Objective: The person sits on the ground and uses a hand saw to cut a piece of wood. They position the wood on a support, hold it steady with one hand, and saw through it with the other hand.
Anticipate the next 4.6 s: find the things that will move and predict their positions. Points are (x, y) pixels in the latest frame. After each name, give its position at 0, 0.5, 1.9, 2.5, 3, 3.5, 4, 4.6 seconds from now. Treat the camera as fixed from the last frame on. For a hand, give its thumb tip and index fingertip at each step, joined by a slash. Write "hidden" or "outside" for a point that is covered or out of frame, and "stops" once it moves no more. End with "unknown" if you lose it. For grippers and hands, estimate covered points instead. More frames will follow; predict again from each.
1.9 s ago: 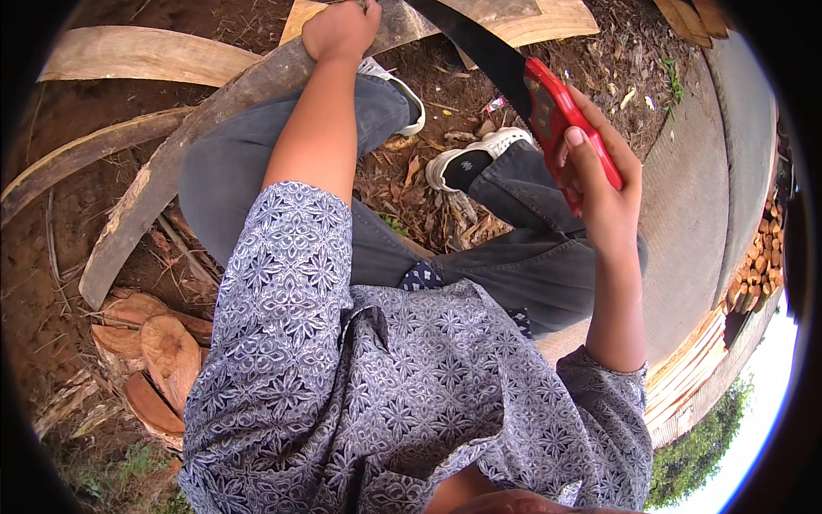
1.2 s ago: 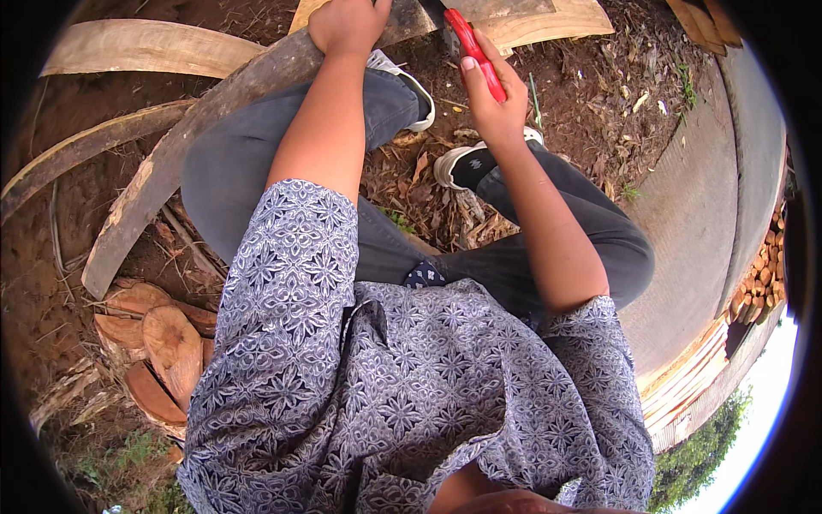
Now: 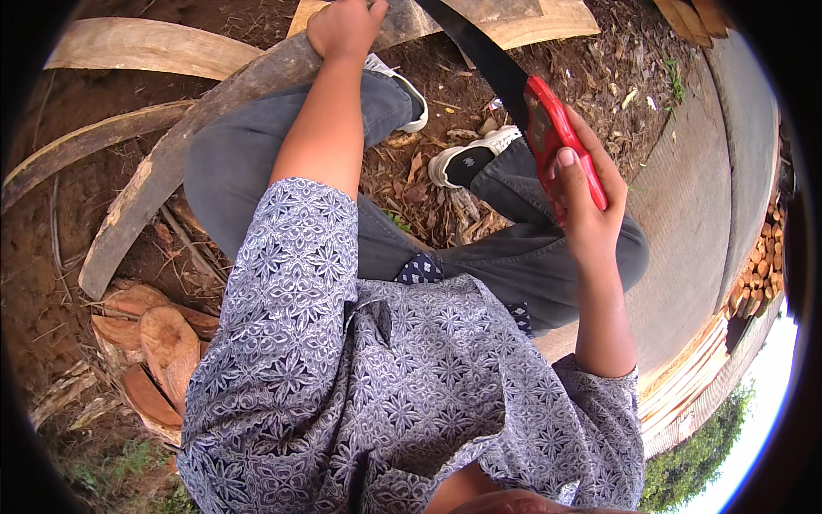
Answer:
red-handled hand saw: (529, 99) (443, 16) (440, 26) (515, 106) (444, 21) (514, 106) (445, 23) (459, 40)
left hand: outside/(359, 9) outside/(350, 9) (352, 51)/(341, 18) (354, 53)/(342, 20) (362, 53)/(348, 20) (363, 50)/(347, 20) (356, 50)/(341, 15) (372, 52)/(357, 17)
right hand: (565, 148)/(566, 113) (456, 46)/(464, 26) (454, 60)/(461, 37) (542, 154)/(547, 119) (446, 31)/(450, 15) (538, 156)/(549, 121) (445, 36)/(451, 22) (472, 77)/(480, 51)

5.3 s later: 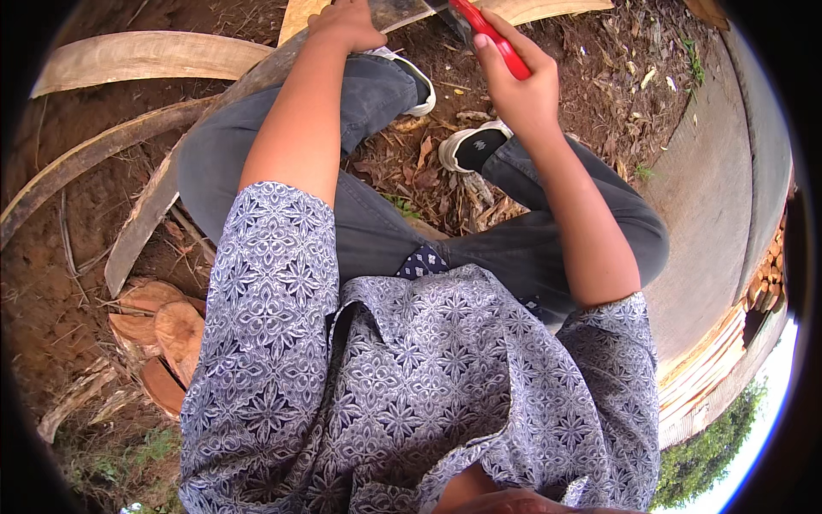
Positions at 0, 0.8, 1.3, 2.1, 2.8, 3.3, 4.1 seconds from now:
red-handled hand saw: (461, 13) outside (582, 29) (502, 13) (500, 30) (499, 56) (468, 22)
long wooden plank with bark on one side: (257, 80) (236, 79) (252, 70) (252, 83) (260, 84) stops
left hand: (377, 35)/(354, 5) (364, 30)/outside (354, 10)/outside (360, 44)/outside outside/(352, 12) outside/(349, 11) outside/(358, 9)
right hand: (479, 41)/(483, 16) (489, 28)/(485, 14) (611, 55)/(592, 34) (529, 45)/(521, 28) (535, 78)/(528, 56) (527, 117)/(531, 83) (495, 74)/(496, 45)

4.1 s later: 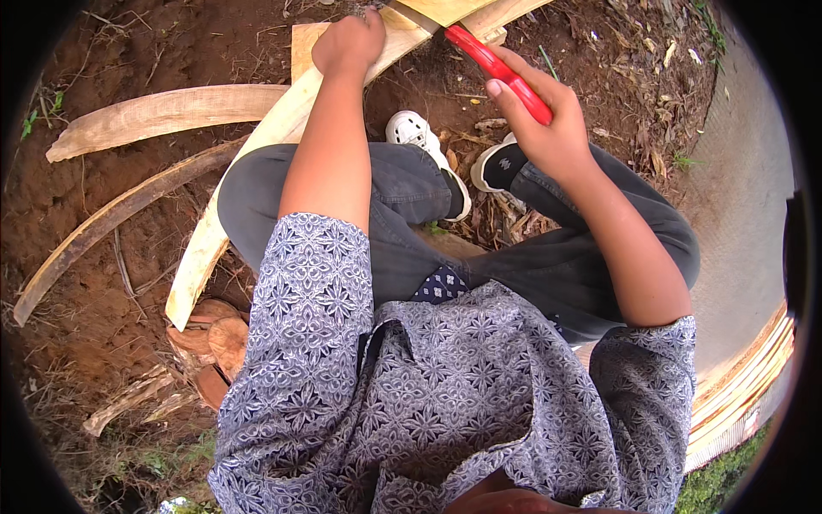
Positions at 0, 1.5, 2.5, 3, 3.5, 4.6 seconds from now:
red-handled hand saw: (453, 36) (443, 22) (427, 7) (436, 16) (527, 88) (503, 71)
right hand: (490, 88)/(490, 53) (475, 61)/(476, 34) outside (469, 47)/(471, 21) (583, 141)/(580, 98) (551, 123)/(550, 83)

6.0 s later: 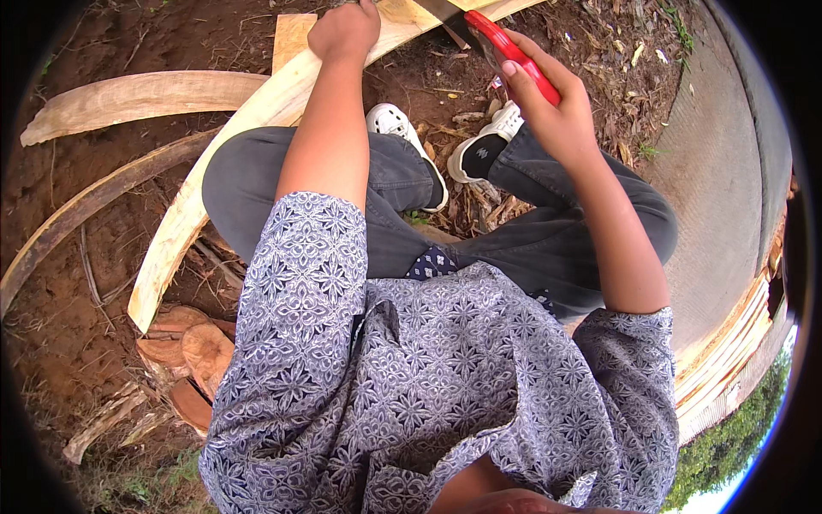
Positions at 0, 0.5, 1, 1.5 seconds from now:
red-handled hand saw: (473, 26) (489, 54) (486, 38) (438, 18)
right hand: (505, 67)/(506, 37) (531, 102)/(531, 69) (522, 62)/(522, 35) (439, 19)/(440, 1)

